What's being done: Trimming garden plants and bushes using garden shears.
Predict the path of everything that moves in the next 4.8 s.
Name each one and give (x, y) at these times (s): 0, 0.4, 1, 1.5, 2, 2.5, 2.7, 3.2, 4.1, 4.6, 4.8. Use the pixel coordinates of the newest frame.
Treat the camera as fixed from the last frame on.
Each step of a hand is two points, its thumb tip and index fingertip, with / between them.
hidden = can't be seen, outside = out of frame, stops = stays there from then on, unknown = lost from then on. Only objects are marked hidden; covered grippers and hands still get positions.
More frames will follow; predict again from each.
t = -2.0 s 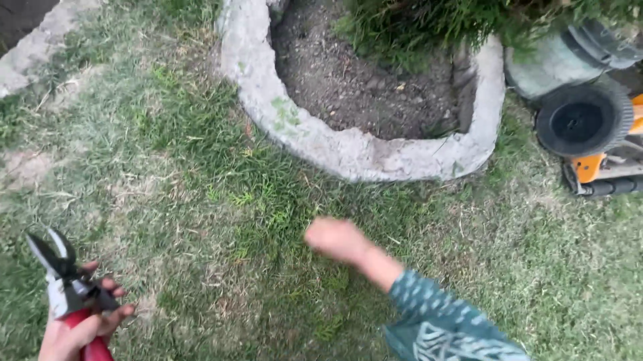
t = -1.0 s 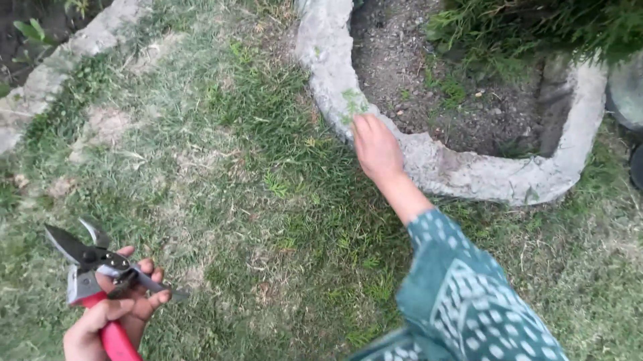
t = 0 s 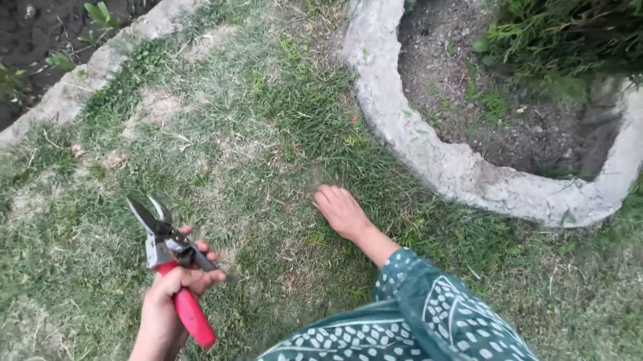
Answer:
red-handled pruning shears: (169, 257) (189, 251) (247, 228) (250, 237) (248, 241) (260, 239) (267, 239) (264, 236) (288, 174) (379, 292) (358, 358)
left hand: (194, 278)/(190, 230) (215, 273)/(211, 228) (263, 254)/(268, 214) (265, 263)/(270, 223) (263, 267)/(266, 225) (275, 262)/(278, 222) (281, 262)/(284, 222) (278, 261)/(281, 220) (306, 197)/(300, 153) (388, 272)/(382, 268) unknown
right hand: (320, 205)/(317, 196) (327, 247)/(338, 229) (405, 275)/(412, 261) (370, 345)/(368, 323) (349, 320)/(350, 316) (354, 288)/(366, 275) (395, 258)/(397, 260) (398, 257)/(393, 246) (428, 155)/(423, 126) unknown

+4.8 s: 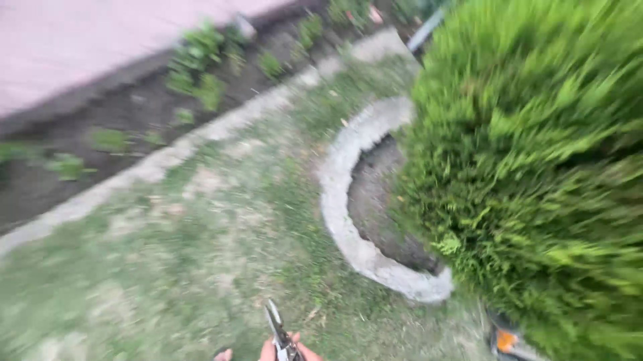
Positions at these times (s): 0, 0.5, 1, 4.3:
red-handled pruning shears: (283, 329) outside hidden hidden

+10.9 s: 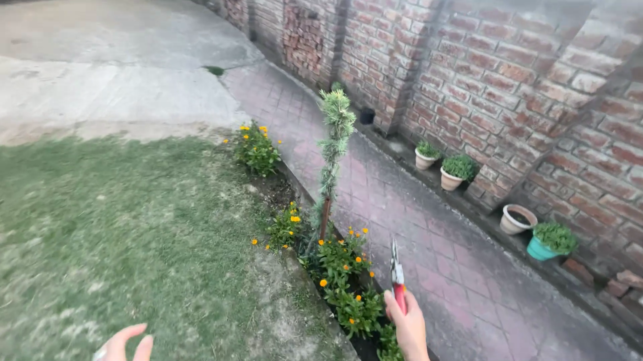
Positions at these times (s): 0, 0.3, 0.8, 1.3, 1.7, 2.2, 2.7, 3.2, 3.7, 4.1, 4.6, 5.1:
red-handled pruning shears: (398, 279) (357, 170) (334, 115) (329, 107) (333, 108) (323, 92) (309, 71) (309, 74) (336, 82) (315, 140) (313, 131) (317, 128)
small pine shoot tip: hidden (318, 92) (318, 92) (318, 92) (318, 92) (318, 92) (314, 88) (309, 82) hidden hidden hidden hidden
right hand: (388, 296)/(390, 298) (347, 180)/(361, 178) (325, 116)/(337, 122) (321, 111)/(321, 115) (322, 111)/(320, 116) (313, 95)/(327, 94) (316, 80)/(317, 64) (318, 78)/(321, 73) (329, 90)/(340, 86) (304, 141)/(315, 150) (305, 131)/(317, 139) (312, 131)/(308, 139)

